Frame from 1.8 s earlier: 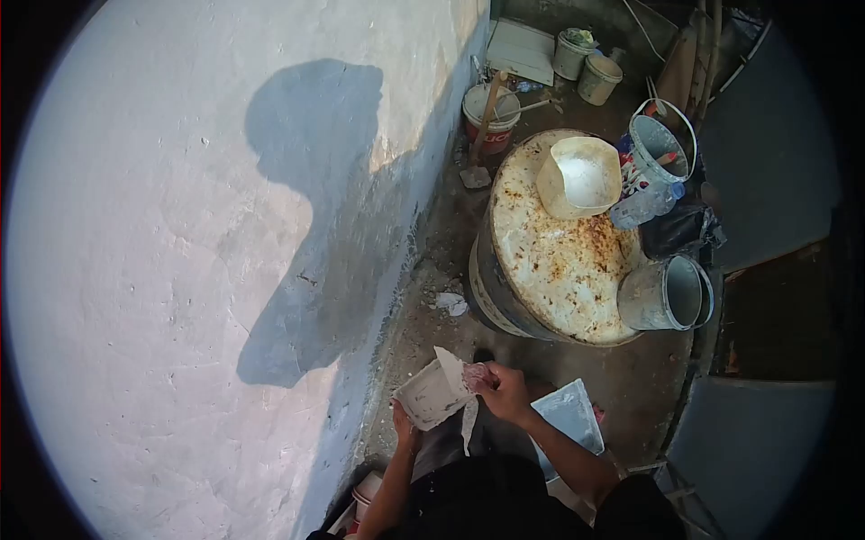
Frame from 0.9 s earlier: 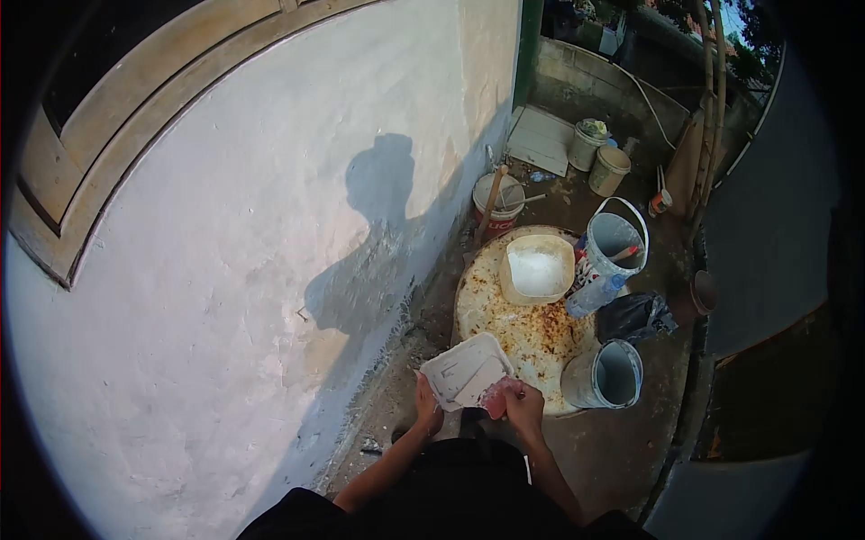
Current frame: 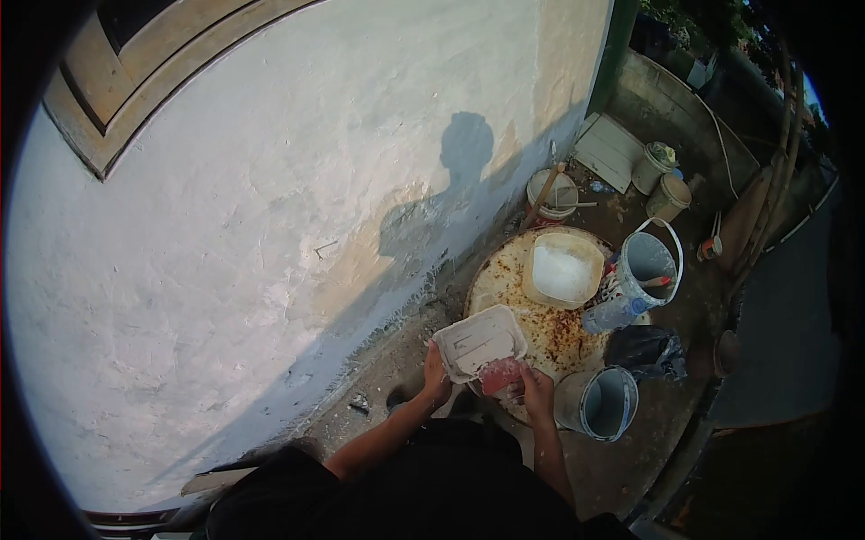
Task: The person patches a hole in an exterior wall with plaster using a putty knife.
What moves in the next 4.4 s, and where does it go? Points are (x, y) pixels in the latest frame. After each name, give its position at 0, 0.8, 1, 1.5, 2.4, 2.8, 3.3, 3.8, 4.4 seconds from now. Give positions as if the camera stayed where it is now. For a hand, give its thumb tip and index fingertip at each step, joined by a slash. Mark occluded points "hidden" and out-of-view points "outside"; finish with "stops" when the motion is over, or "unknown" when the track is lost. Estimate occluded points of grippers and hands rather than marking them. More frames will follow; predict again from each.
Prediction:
white rectangular mixing tray: (480, 343) (460, 349) (461, 348) (488, 346) (512, 349) (510, 355) stops
red plastic putty scraper: (499, 377) (483, 379) (482, 378) (501, 378) (521, 379) (514, 379) stops
cream plastic tub of white plaster powder: (562, 271) (563, 268) (564, 267) (551, 272) (559, 297) (550, 307) (537, 313) (539, 311) (530, 316)
left hand: (431, 341)/(455, 335) (412, 347)/(438, 341) (413, 346)/(440, 341) (446, 334)/(466, 335) (482, 337)/(486, 333) (481, 339)/(474, 330) (430, 352)/(433, 346) (358, 398)/(359, 401) (366, 391)/(369, 393)
right hand: (524, 363)/(515, 373) (566, 293)/(567, 300) (565, 291)/(567, 299) (581, 288)/(578, 289) (598, 298)/(604, 282) (583, 315)/(602, 292) (552, 347)/(581, 301) (553, 347)/(583, 297) (544, 338)/(575, 299)

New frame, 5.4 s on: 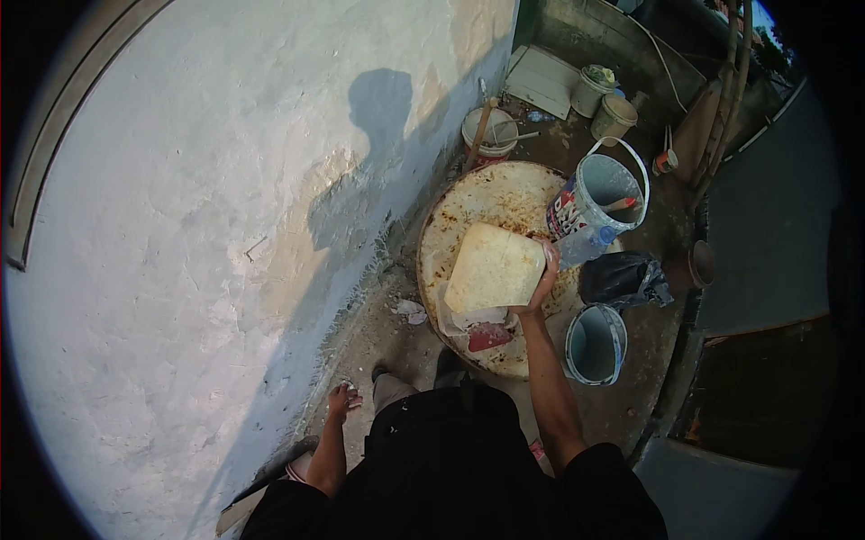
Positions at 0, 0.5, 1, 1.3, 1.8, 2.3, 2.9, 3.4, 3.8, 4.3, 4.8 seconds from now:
white rectangular mixing tray: (472, 317) (472, 317) (476, 306) (473, 301) (467, 307) (478, 302) (475, 295) (478, 296) stops
cream plastic tub of white plaster powder: (495, 269) (503, 263) (511, 254) (515, 255) (508, 258) (514, 254) (507, 235) (493, 211) (504, 220) stops
left hand: (344, 382)/(349, 384) (423, 304)/(427, 302) (436, 297)/(437, 297) (442, 284)/(442, 284) (445, 283)/(446, 282) (446, 288)/(448, 286) (441, 292)/(442, 291) (444, 294)/(442, 290) (446, 289)/(444, 291) (446, 284)/(450, 284) (450, 281)/(456, 286)
right hand: (511, 287)/(544, 242) (515, 283)/(555, 242) (529, 291)/(562, 248) (532, 281)/(568, 249) (518, 280)/(562, 252) (525, 282)/(568, 252) (550, 249)/(565, 249) (530, 230)/(534, 239) (529, 241)/(524, 244) (561, 256)/(588, 272) (568, 235)/(593, 245)

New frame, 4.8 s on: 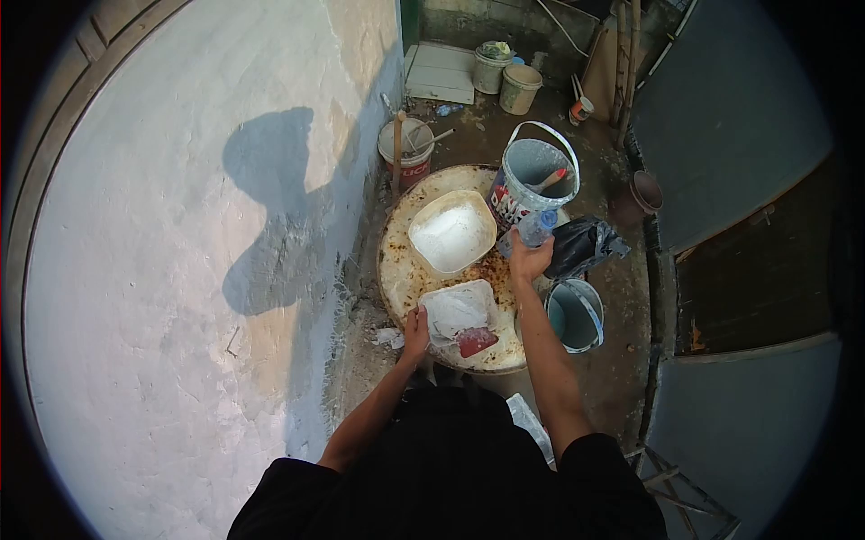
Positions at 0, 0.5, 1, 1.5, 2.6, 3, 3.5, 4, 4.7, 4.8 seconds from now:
red plastic putty scraper: (476, 340) (476, 340) (464, 346) (466, 350) stops
clear water bottle with blue cap: (530, 231) (515, 266) (498, 348) (497, 348) (496, 351) stops
right hand: (513, 229)/(539, 229) (495, 273)/(522, 252) (492, 363)/(507, 337) (490, 365)/(506, 337) (489, 366)/(509, 337) stops

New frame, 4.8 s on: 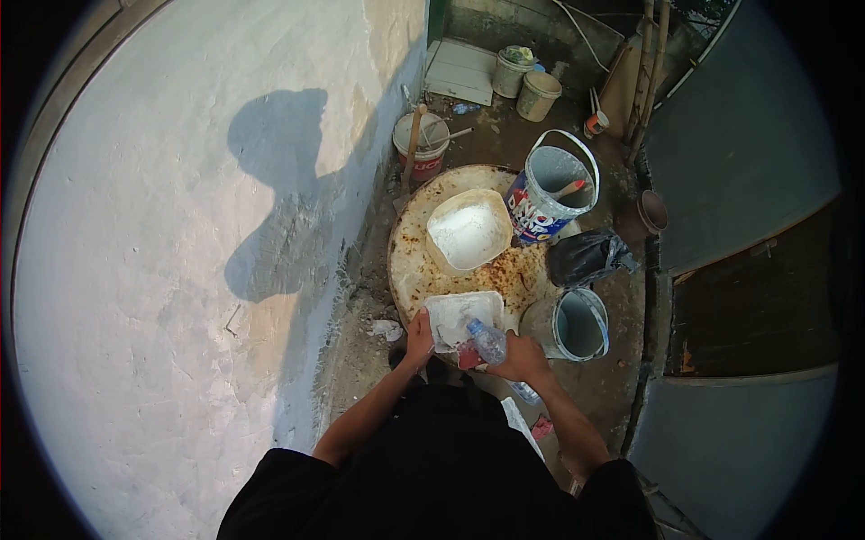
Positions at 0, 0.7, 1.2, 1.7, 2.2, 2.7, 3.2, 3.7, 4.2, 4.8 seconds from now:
white rectangular mixing tray: (462, 320) (462, 322) (453, 320) (432, 322) (437, 321) (442, 319) (437, 318) (452, 321) stops
red plastic putty scraper: (468, 355) (466, 356) (466, 352) (449, 353) (452, 353) (455, 353) (454, 350) (473, 345) (479, 330) (475, 321)
clear water bottle with blue cap: (499, 355) (496, 354) (500, 343) (512, 313) (528, 281) (528, 288) stops
left hand: (422, 309)/(439, 314) (420, 310)/(436, 320) (412, 310)/(429, 312) (390, 314)/(409, 313) (392, 314)/(414, 312) (395, 311)/(421, 307) (393, 311)/(414, 310) (408, 314)/(428, 314) (413, 316)/(429, 318) (416, 313)/(433, 322)
right hand: (490, 369)/(511, 343) (488, 369)/(510, 341) (491, 360)/(510, 332) (496, 321)/(520, 300) (513, 282)/(539, 270) (513, 290)/(543, 281) (490, 340)/(496, 341) (483, 338)/(485, 337) (480, 329)/(492, 322) (486, 328)/(478, 320)

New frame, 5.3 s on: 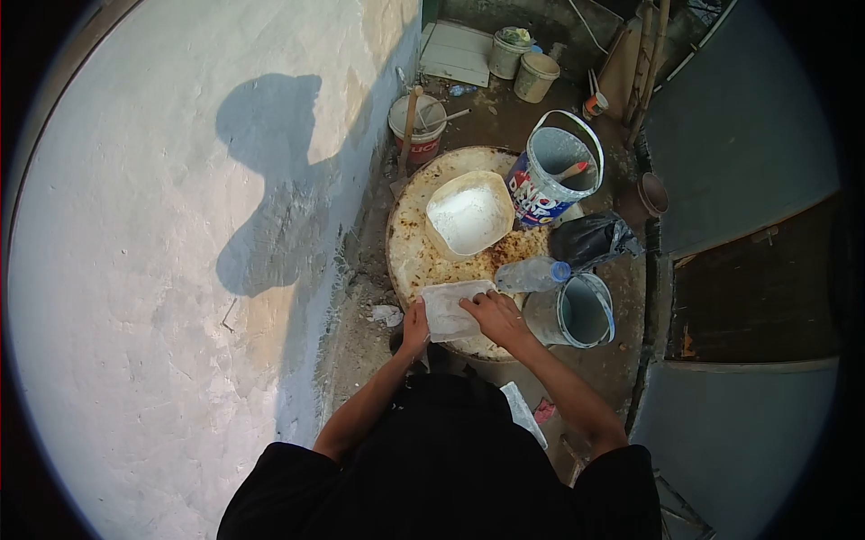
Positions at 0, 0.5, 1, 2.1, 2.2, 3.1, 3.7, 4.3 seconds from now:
red plastic putty scraper: hidden hidden hidden (469, 317) (469, 322) (469, 336) (469, 336) (462, 342)
clear water bottle with blue cap: (531, 275) (531, 275) (531, 275) (531, 275) (531, 275) (530, 274) (505, 345) (498, 359)
right hand: (480, 313)/(466, 305) (480, 309)/(460, 299) (479, 308)/(466, 303) (479, 329)/(465, 319) (475, 339)/(462, 329) (513, 272)/(546, 264) (497, 360)/(513, 332) (493, 371)/(508, 344)

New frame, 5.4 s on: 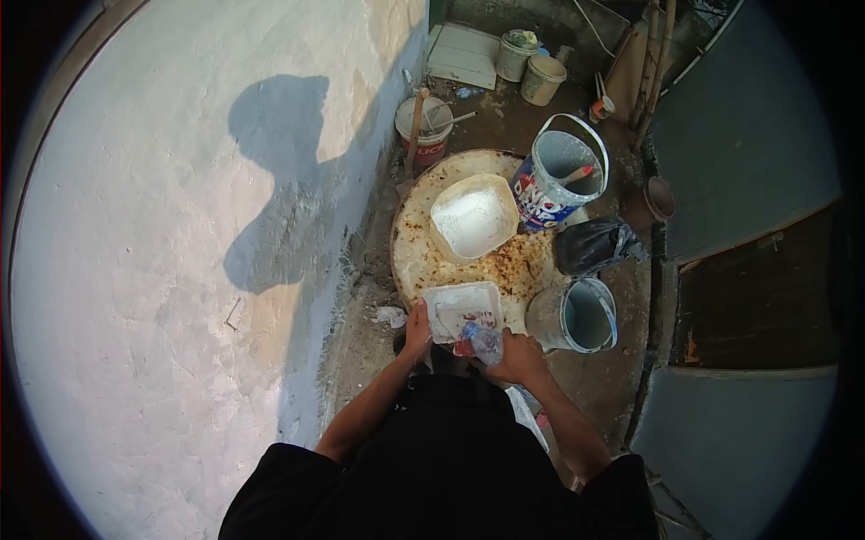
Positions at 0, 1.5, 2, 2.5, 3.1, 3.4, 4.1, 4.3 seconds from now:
red plastic putty scraper: (465, 344) (466, 336) (467, 336) (469, 337) (472, 338) (472, 327) (465, 309) (469, 310)
clear water bottle with blue cap: (497, 356) (529, 267) (536, 270) (545, 267) stops
right hand: (490, 370)/(509, 338) (510, 270)/(538, 258) (521, 267)/(549, 261) (528, 260)/(555, 258) (492, 344)/(500, 316) (482, 342)/(475, 330) (474, 317)/(457, 310) (476, 319)/(468, 311)

